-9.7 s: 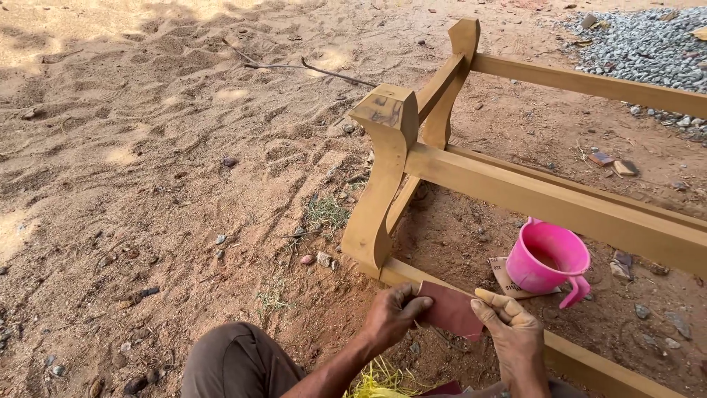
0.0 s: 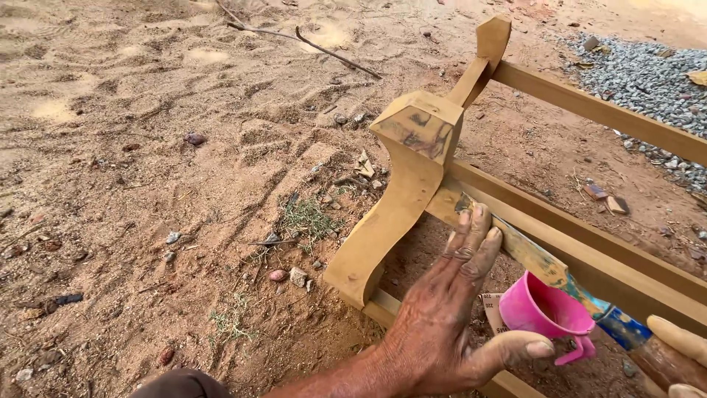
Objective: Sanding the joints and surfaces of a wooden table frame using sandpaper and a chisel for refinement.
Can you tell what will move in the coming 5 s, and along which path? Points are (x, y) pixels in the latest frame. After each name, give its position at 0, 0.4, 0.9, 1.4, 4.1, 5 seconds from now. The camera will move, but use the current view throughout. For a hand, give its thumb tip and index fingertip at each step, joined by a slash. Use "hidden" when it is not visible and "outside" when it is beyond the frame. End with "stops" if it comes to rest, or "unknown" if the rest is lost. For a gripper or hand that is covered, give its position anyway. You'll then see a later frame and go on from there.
wood-handled chisel with blue band: (585, 301) (574, 298) (566, 300) (570, 303) (534, 295) (530, 304)
left hand: (531, 354)/(482, 234) (527, 339)/(481, 227) (526, 345)/(485, 227) (519, 340)/(477, 225) (515, 341)/(459, 233) (514, 340)/(457, 235)
right hand: (627, 357)/(619, 305) (634, 371)/(626, 317) (634, 380)/(628, 331) (637, 385)/(631, 333) unknown

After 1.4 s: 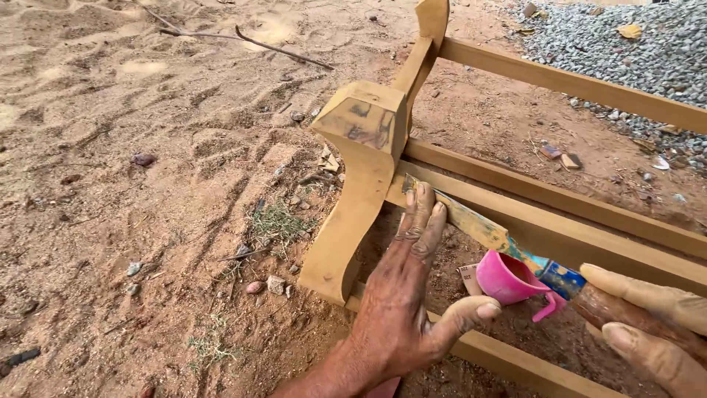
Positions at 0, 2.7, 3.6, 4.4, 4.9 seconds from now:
wood-handled chisel with blue band: (536, 264) (500, 266) (500, 272) (527, 271) (502, 269)
left hand: (491, 314)/(435, 206) (489, 315)/(419, 217) (487, 313)/(417, 218) (495, 321)/(429, 219) (478, 290)/(421, 210)

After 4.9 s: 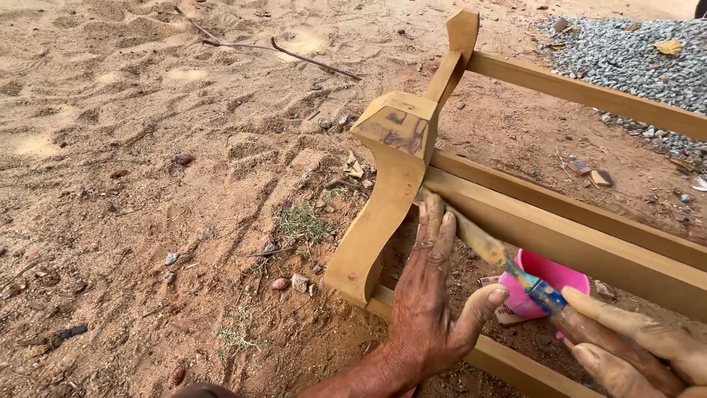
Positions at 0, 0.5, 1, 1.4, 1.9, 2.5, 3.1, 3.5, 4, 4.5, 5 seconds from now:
wood-handled chisel with blue band: (524, 279) (458, 382) (443, 387) (442, 350) (398, 308) (393, 287) (396, 285) (403, 289) (400, 297) (422, 303) (512, 283)
left hand: (498, 296)/(445, 217) (415, 265)/(404, 243) (440, 287)/(442, 284) (371, 231)/(365, 215) (408, 287)/(412, 245) (407, 264)/(423, 229) (416, 259)/(429, 223) (415, 265)/(430, 226) (412, 272)/(425, 233) (422, 277)/(422, 229) (466, 301)/(440, 229)

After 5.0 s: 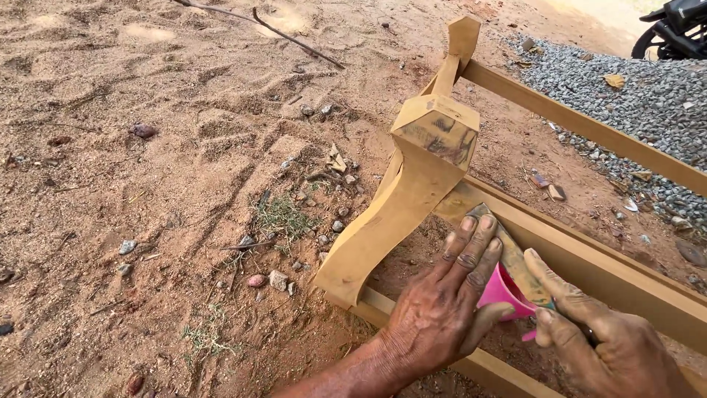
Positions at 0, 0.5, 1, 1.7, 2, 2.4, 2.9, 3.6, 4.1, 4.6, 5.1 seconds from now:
wood-handled chisel with blue band: (541, 298) (561, 284) (570, 280) (563, 287) (557, 286) (537, 284) (548, 290) (540, 288) (543, 287) (547, 289) (557, 291)
left hand: (509, 316)/(490, 242) (527, 320)/(495, 233) (537, 326)/(498, 238) (535, 329)/(491, 238) (532, 329)/(485, 234) (522, 326)/(476, 232) (529, 332)/(482, 237) (526, 327)/(480, 236) (530, 328)/(486, 232) (533, 330)/(484, 233) (539, 334)/(492, 236)
right hand: (549, 321)/(546, 271) (563, 303)/(557, 267) (567, 299)/(556, 259) (563, 298)/(552, 259) (554, 302)/(547, 256) (546, 308)/(539, 262) (545, 308)/(536, 256) (545, 303)/(531, 249) (540, 307)/(526, 245) (552, 308)/(536, 249) (547, 304)/(535, 257)

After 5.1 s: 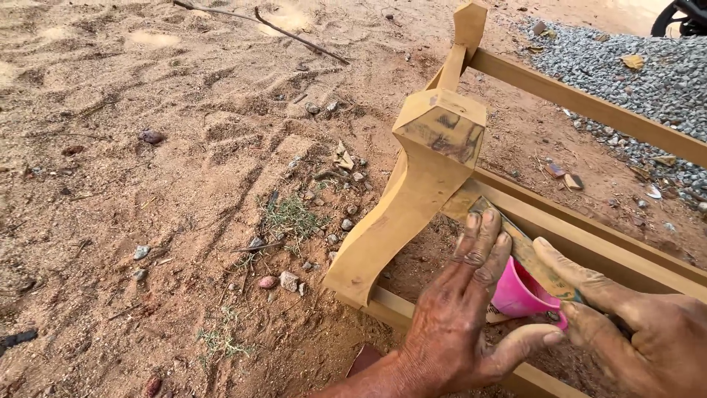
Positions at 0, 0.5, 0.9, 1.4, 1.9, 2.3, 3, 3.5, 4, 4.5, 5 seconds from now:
wood-handled chisel with blue band: (567, 293) (544, 282) (574, 286) (556, 282) (583, 289) (575, 285) (569, 279) (587, 281) (575, 275) (589, 277) (567, 271)
left hand: (546, 340)/(493, 238) (535, 328)/(481, 230) (551, 336)/(497, 234) (545, 331)/(493, 230) (553, 339)/(506, 234) (551, 334)/(503, 233) (548, 333)/(501, 232) (557, 340)/(508, 233) (551, 336)/(500, 227) (555, 339)/(504, 233) (547, 335)/(491, 226)
right hand: (557, 306)/(544, 257) (549, 305)/(539, 268) (558, 305)/(547, 251) (557, 304)/(542, 244) (571, 306)/(557, 254) (570, 297)/(549, 241) (568, 299)/(553, 244) (576, 292)/(559, 241) (577, 296)/(552, 238) (584, 288)/(565, 243) (565, 286)/(557, 240)

